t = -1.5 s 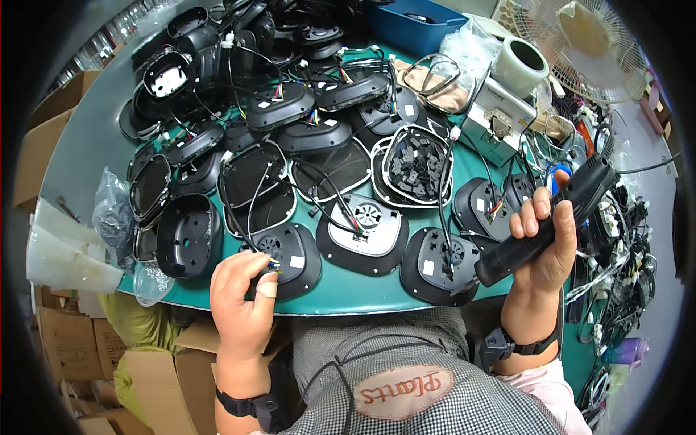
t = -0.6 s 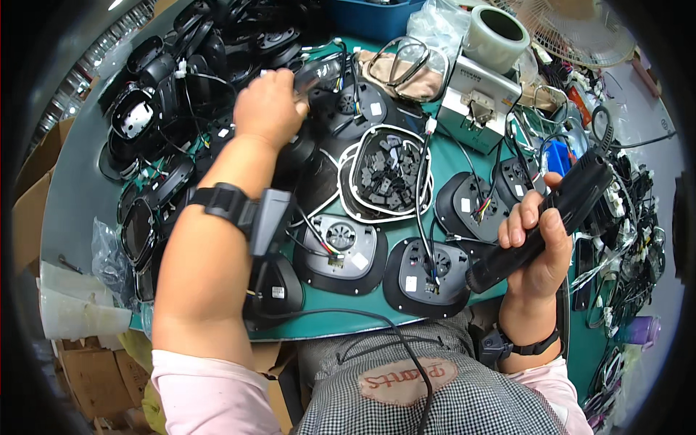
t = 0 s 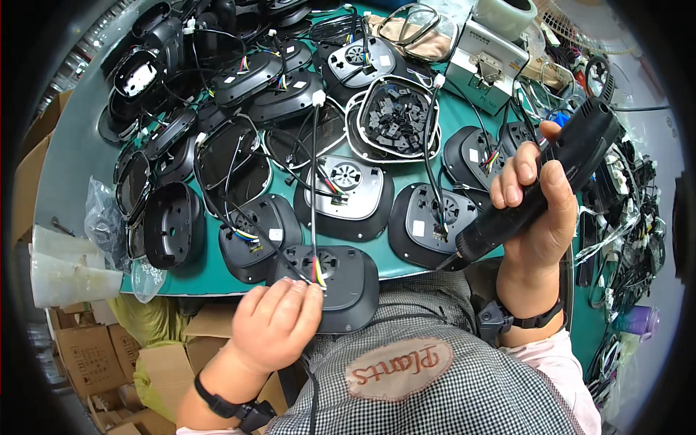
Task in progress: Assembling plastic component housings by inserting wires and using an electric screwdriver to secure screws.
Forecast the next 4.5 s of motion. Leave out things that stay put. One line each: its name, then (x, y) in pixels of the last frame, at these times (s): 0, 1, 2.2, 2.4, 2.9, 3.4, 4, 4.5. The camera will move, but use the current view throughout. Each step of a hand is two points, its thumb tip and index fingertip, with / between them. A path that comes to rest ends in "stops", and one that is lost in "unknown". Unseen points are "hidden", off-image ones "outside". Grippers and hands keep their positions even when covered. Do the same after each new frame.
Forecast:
black electric screwdriver: (537, 185) (516, 180) (483, 153) (485, 156) (479, 148) (504, 172) (500, 226) (481, 229)
black wired plastic housing: (326, 286) (331, 218) (344, 218) stops
left hand: (310, 307)/(316, 292) (344, 266)/(335, 228) (155, 263)/(152, 260) (146, 260)/(149, 258) (124, 263)/(130, 265) (243, 258)/(248, 259) (355, 270)/(366, 272) (346, 260)/(339, 229)
right hand: (560, 169)/(546, 120) (541, 158)/(524, 106) (490, 124)/(487, 90) (486, 127)/(486, 95) (480, 118)/(476, 86) (547, 147)/(525, 89) (614, 261)/(548, 132) (579, 286)/(514, 149)

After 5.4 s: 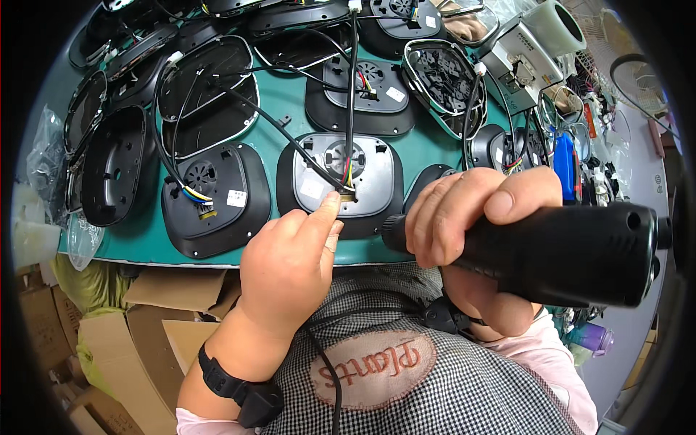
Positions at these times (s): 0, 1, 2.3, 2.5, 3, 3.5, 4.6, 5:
black electric screwdriver: (527, 248) (551, 258) (535, 208) (517, 214) (384, 234) (340, 248) (505, 231) (523, 212)
handful of small silver screws: hidden (315, 253) hidden hidden hidden hidden (309, 285) hidden
right hand: (512, 350)/(506, 204) (622, 378)/(671, 212) (652, 268)/(607, 114) (636, 311)/(606, 113) (466, 378)/(376, 122) (371, 370)/(303, 179) (637, 313)/(591, 122) (649, 273)/(587, 109)

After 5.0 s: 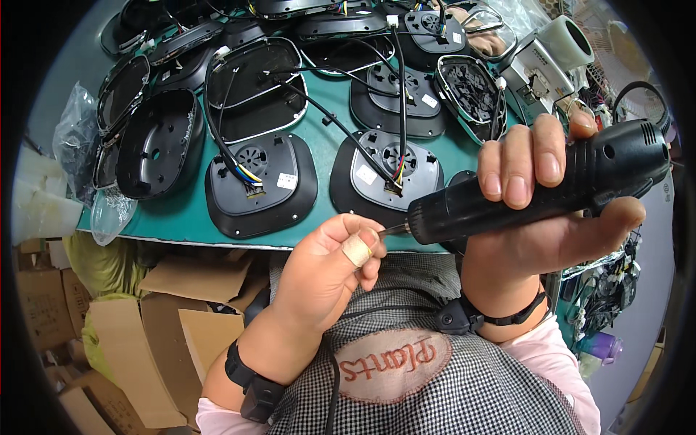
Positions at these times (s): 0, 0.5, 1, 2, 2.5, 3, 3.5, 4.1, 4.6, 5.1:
black electric screwdriver: (539, 185) (573, 189) (574, 176) (586, 112) (565, 91) (527, 89) (583, 121) (555, 134) (549, 127) (565, 137)
left hand: (365, 234)/(379, 225) (377, 226)/(389, 231) (407, 197)/(418, 226) (384, 211)/(381, 178) (385, 211)/(382, 180) (386, 208)/(383, 181) (376, 183)/(375, 178) (305, 153)/(399, 144) (329, 160)/(404, 158) (380, 207)/(388, 205)
right hand: (643, 227)/(581, 107) (656, 250)/(621, 127) (653, 212)/(617, 124) (585, 119)/(544, 73) (539, 110)/(514, 72) (467, 127)/(480, 73) (608, 136)/(562, 77) (643, 197)/(587, 72) (647, 168)/(559, 55) (656, 173)/(591, 63)

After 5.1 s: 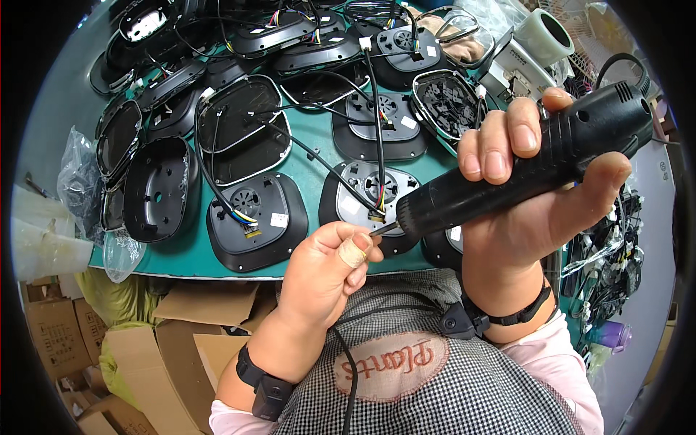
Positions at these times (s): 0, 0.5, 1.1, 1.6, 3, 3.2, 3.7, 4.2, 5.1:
black electric screwdriver: (526, 163) (518, 149) (401, 53) (385, 50) (497, 174) (491, 178) (531, 189) (554, 196) (564, 147)
left hand: (362, 238)/(371, 234) (374, 238)/(383, 241) (369, 252)/(360, 212) (374, 266)/(368, 207) (279, 218)/(365, 191) (288, 222)/(370, 198) (372, 251)/(379, 252) (416, 257)/(408, 261) (266, 58)/(263, 37)
right hand: (633, 185)/(552, 78) (625, 144)/(548, 64) (406, 62)/(376, 27) (324, 97)/(333, 49) (605, 182)/(517, 90) (586, 170)/(496, 101) (626, 199)/(567, 117) (640, 201)/(592, 125) (635, 167)/(591, 100)

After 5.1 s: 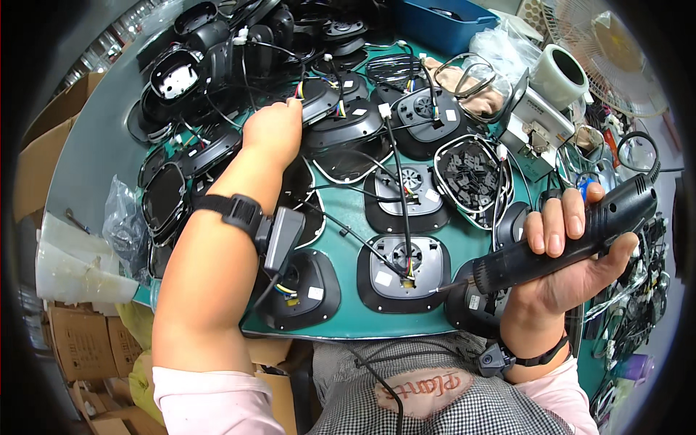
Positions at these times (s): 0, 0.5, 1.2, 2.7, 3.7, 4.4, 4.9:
black electric screwdriver: (565, 234) (575, 254) (557, 286) (391, 336) (355, 361) (383, 358) (361, 345)
black wired plastic housing: (299, 288) (299, 288) (298, 272) (298, 228) stops
black wired plastic housing: (304, 105) (264, 80) (303, 345) (314, 304) (313, 303) (306, 307) (306, 307)
left hand: (295, 132)/(291, 110) (231, 109)/(226, 81) (279, 363)/(284, 350) (331, 341)/(315, 310) (330, 340)/(313, 309) (250, 335)/(308, 314) (276, 340)/(327, 313)
right hand: (638, 243)/(597, 179) (642, 261)/(609, 202) (635, 296)/(601, 231) (462, 394)/(377, 296) (388, 412)/(335, 333) outside/(380, 337) (452, 395)/(343, 308)

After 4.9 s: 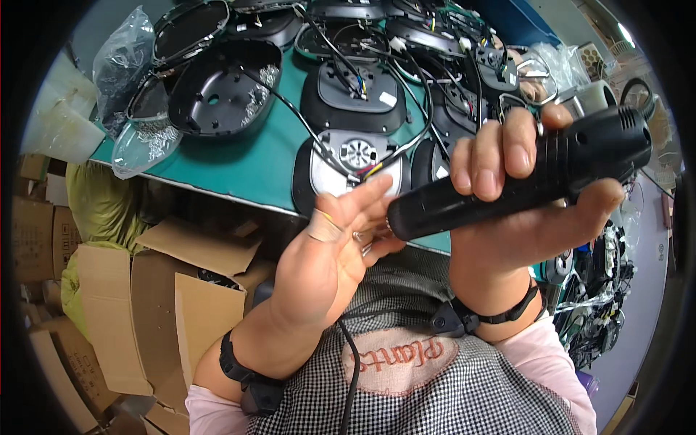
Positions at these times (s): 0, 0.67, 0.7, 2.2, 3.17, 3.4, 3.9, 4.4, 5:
black electric screwdriver: (520, 176) (544, 181) (544, 182) (510, 185) (354, 209) (359, 220) (445, 170) (509, 188) (539, 173)
handful of small silver screws: (362, 243) hidden hidden hidden hidden hidden hidden (341, 231) hidden
left hand: (316, 195)/(384, 184) (359, 226)/(372, 226) (360, 227)/(375, 227) (338, 221)/(343, 186) (319, 193)/(326, 175) (319, 192)/(326, 174) (300, 174)/(314, 165) (265, 175)/(346, 161) (359, 221)/(366, 223)
right hand: (622, 215)/(556, 105) (642, 235)/(591, 122) (641, 238)/(590, 122) (636, 238)/(571, 102) (337, 298)/(326, 168) (318, 288)/(323, 180) (549, 271)/(462, 97) (622, 263)/(553, 106) (641, 211)/(581, 107)

